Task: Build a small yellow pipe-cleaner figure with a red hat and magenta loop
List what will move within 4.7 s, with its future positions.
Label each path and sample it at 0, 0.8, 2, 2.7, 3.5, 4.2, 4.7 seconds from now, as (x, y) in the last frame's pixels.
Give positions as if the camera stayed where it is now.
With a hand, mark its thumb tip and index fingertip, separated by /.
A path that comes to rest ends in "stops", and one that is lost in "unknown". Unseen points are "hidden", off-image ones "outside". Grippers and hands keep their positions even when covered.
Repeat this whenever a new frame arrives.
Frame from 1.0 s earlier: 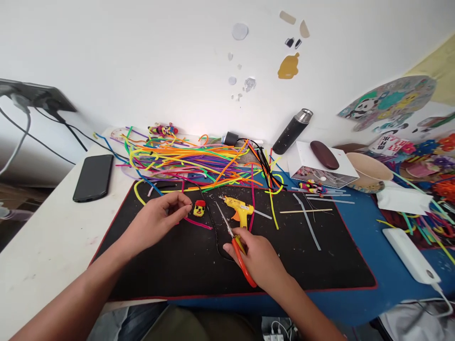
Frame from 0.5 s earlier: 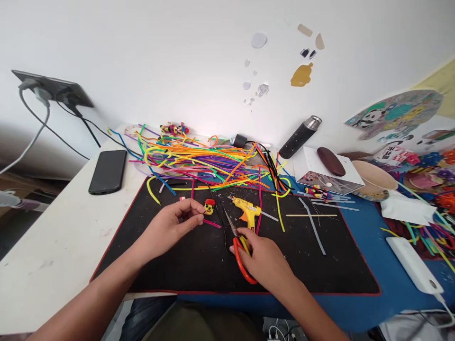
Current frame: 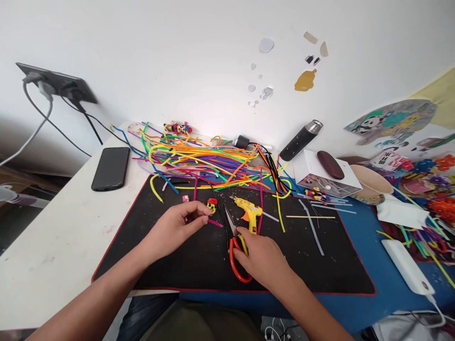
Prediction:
tiny red pipe-cleaner piece: (208, 216) (211, 217) (220, 225) (222, 226) (222, 226) (226, 229) (223, 230)
left hand: (210, 216)/(211, 216) (213, 216)/(213, 216) (218, 224)/(222, 228) (216, 229)/(217, 229) (217, 227)/(213, 235) (218, 229)/(218, 230) (218, 228)/(216, 234)
right hand: (237, 247)/(236, 231) (237, 242)/(236, 229) (225, 225)/(222, 228) (228, 228)/(225, 231) (229, 229)/(226, 229) (231, 228)/(229, 233) (228, 231)/(226, 233)

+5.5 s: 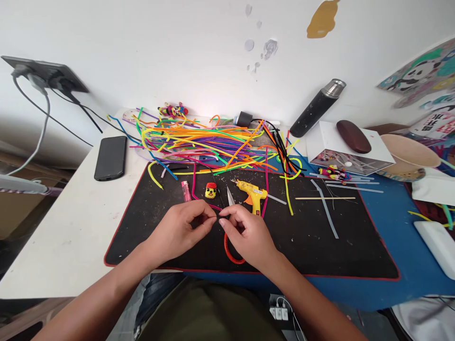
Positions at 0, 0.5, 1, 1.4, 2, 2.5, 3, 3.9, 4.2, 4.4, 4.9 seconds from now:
left hand: (212, 218)/(212, 224) (213, 217)/(214, 223) (212, 218)/(214, 217) (214, 216)/(217, 219) (215, 214)/(216, 218) (213, 217)/(217, 212) (217, 217)/(218, 219) (213, 216)/(214, 221) (213, 217)/(215, 222) (213, 217)/(214, 223) (212, 214)/(211, 221)

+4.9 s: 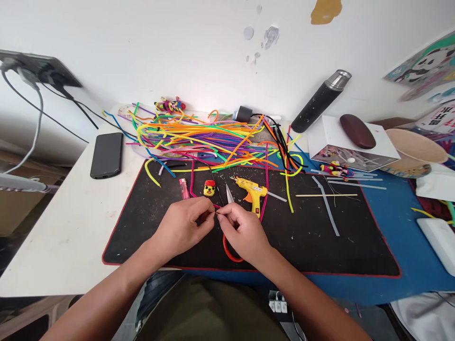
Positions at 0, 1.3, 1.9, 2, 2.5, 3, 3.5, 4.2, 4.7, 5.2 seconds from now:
tiny red pipe-cleaner piece: (216, 213) (214, 219) (213, 218) (214, 218) (211, 221) (212, 219) (211, 223) (208, 224) (206, 226) (201, 220)
left hand: (210, 212)/(209, 219) (209, 223)/(207, 228) (206, 218)/(204, 227) (206, 219)/(205, 226) (208, 223)/(203, 226) (207, 221)/(205, 227) (205, 225)/(202, 229) (200, 225)/(198, 230) (199, 230)/(195, 235) (200, 222)/(195, 227)
right hand: (221, 217)/(217, 218) (218, 220)/(217, 225) (217, 221)/(216, 226) (217, 221)/(217, 227) (213, 221)/(213, 227) (216, 222)/(216, 226) (215, 224)/(213, 229) (214, 226)/(211, 231) (211, 227)/(209, 232) (224, 221)/(221, 225)

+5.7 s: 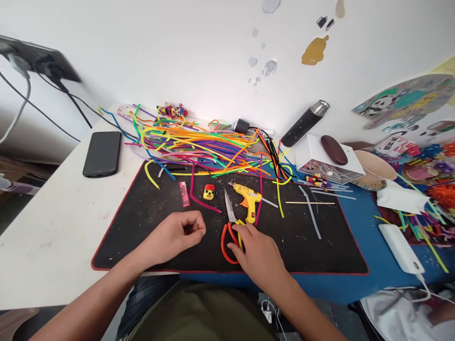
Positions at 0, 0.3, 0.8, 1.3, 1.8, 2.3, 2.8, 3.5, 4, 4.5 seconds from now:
scissors with red and yellow handles: (232, 228) (232, 229) (236, 225) (235, 226) (248, 224) (264, 214) (273, 214) (260, 217) (254, 220) (251, 219)
tiny red pipe-cleaner piece: (205, 232) (208, 234) (219, 222) (223, 222) (227, 222) (219, 200) (223, 190) (223, 189) (225, 194) (220, 194)
left hand: (205, 233)/(197, 237) (209, 236)/(200, 240) (222, 220)/(216, 225) (228, 219)/(221, 225) (231, 219)/(224, 227) (226, 201)/(219, 206) (224, 188)/(219, 193) (223, 188)/(219, 193) (221, 193)/(222, 198) (217, 193)/(216, 198)
right hand: (233, 243)/(231, 229) (236, 240)/(234, 233) (228, 240)/(237, 238) (215, 245)/(225, 226) (233, 236)/(224, 215) (253, 223)/(230, 211) (263, 223)/(227, 211) (237, 224)/(220, 217) (228, 223)/(216, 219) (225, 222)/(215, 221)

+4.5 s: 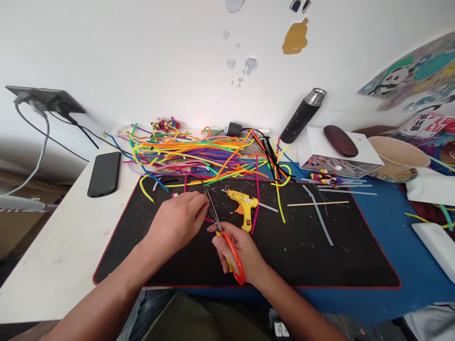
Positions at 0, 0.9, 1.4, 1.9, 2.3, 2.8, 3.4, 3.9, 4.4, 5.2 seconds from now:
scissors with red and yellow handles: (223, 236) (224, 235) (223, 235) (227, 232) (228, 230) (227, 230) (227, 230) (221, 239) (267, 215) (278, 212)
tiny red pipe-cleaner piece: (209, 204) (206, 204) (208, 204) (214, 201) (216, 199) hidden hidden (194, 195) (193, 194) (194, 200)
left hand: (204, 204)/(205, 209) (203, 208)/(205, 206) (208, 204)/(207, 209) (213, 202)/(214, 208) (214, 202)/(214, 208) (214, 200)/(213, 208) (215, 200)/(214, 207) (192, 195)/(192, 200) (192, 194)/(191, 197) (193, 200)/(193, 204)
right hand: (210, 235)/(206, 232) (211, 231)/(208, 237) (211, 231)/(208, 237) (214, 227)/(213, 237) (214, 228)/(216, 233) (216, 232)/(215, 231) (216, 230)/(215, 231) (208, 236)/(207, 241) (252, 211)/(254, 212) (273, 210)/(270, 208)

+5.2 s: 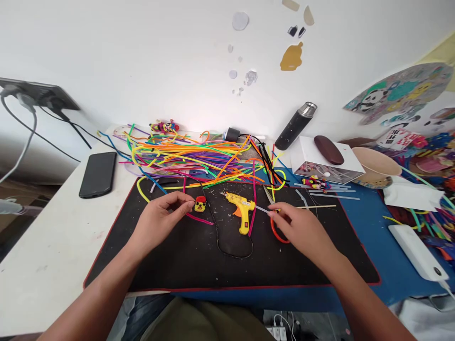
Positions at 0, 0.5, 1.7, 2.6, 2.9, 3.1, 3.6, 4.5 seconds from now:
tiny red pipe-cleaner piece: (195, 202) (213, 220) (214, 225) stops
left hand: (195, 202)/(193, 206) (211, 218)/(209, 224) (209, 224)/(211, 225) (209, 225)/(211, 229) (209, 224)/(210, 230) (210, 223)/(211, 229) (207, 224)/(209, 228) (207, 225)/(210, 224)
right hand: (270, 212)/(267, 210) (220, 219)/(215, 218) (221, 225)/(218, 229) (219, 227)/(217, 231) stops

